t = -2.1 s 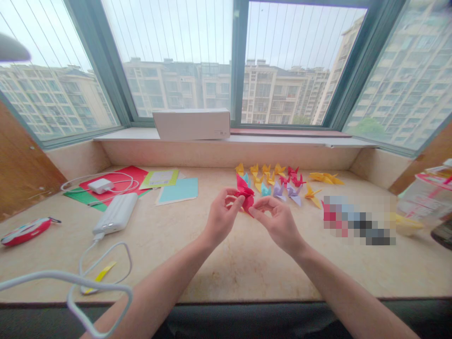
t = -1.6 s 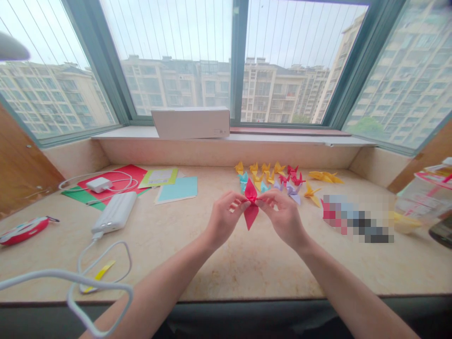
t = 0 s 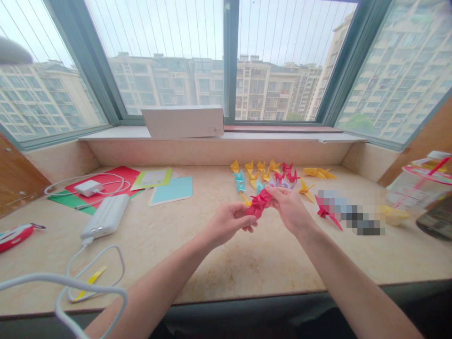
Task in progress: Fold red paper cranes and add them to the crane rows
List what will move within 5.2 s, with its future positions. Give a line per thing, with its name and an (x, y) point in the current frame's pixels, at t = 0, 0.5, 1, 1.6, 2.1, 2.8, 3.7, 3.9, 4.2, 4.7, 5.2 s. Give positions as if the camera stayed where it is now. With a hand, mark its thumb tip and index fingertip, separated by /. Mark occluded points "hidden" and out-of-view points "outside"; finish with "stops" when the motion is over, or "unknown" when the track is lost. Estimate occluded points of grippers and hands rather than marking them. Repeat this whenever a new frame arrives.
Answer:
red paper crane: (259, 203) (260, 203) (248, 194) (291, 201) (297, 210) (293, 212) stops
left hand: (260, 219)/(257, 220) (261, 222)/(258, 224) (252, 207)/(251, 210) (246, 207)/(243, 220) (242, 205)/(238, 218) (240, 201)/(236, 206) (246, 199)/(244, 205) stops
right hand: (266, 186)/(263, 198) (266, 186)/(263, 198) (260, 191)/(258, 187) (295, 194)/(291, 197) (300, 202)/(301, 207) (314, 200)/(308, 201) (306, 205)/(300, 204) (312, 200)/(305, 200) (345, 190)/(335, 187) (335, 201)/(325, 199) (335, 201)/(326, 202)

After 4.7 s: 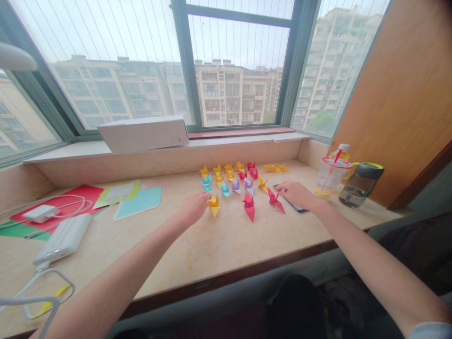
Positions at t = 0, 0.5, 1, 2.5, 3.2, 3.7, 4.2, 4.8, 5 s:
folded yellow paper crane: (280, 169) (280, 169) (280, 169) (280, 169) (280, 169) hidden hidden (184, 213) (187, 204)
flat folded yellow paper crane: (271, 168) (271, 168) (271, 168) (271, 168) (271, 168) hidden hidden (159, 191) (163, 186)
right hand: (280, 193)/(274, 192) (279, 193)/(275, 195) (289, 203)/(282, 198) (260, 232)/(256, 226) (276, 165)/(276, 162) unknown

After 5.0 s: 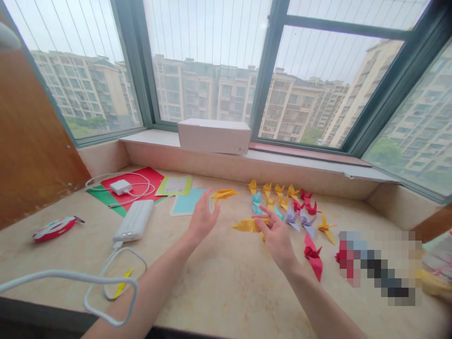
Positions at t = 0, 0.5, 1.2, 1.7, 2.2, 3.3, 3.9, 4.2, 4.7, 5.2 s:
folded yellow paper crane: (248, 226) (242, 230) (246, 224) (242, 226) (246, 232) (249, 234) (249, 230) (247, 232) (248, 237) (246, 238)
flat folded yellow paper crane: (223, 195) (233, 199) stops
left hand: (221, 207)/(216, 195) (245, 235)/(239, 239) (239, 218)/(237, 216) (244, 231)/(237, 212) (243, 231)/(243, 234) (243, 231)/(245, 235) (239, 220)/(236, 219) (245, 230)/(240, 226) (247, 235)/(244, 233) (248, 231)/(242, 235)
right hand: (257, 218)/(259, 207) (252, 232)/(246, 226) (257, 233)/(249, 231) (249, 236)/(250, 225) (250, 234)/(251, 237) (249, 231)/(248, 237) (254, 231)/(248, 222) (250, 233)/(246, 224) (252, 231)/(246, 233) (253, 235)/(246, 236)

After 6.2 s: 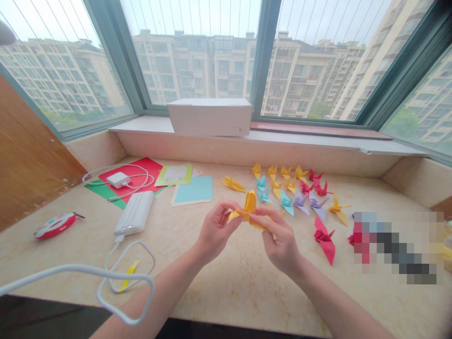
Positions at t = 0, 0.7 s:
folded yellow paper crane: (249, 211) (253, 225)
left hand: (243, 218)/(239, 214) (242, 246)/(255, 248)

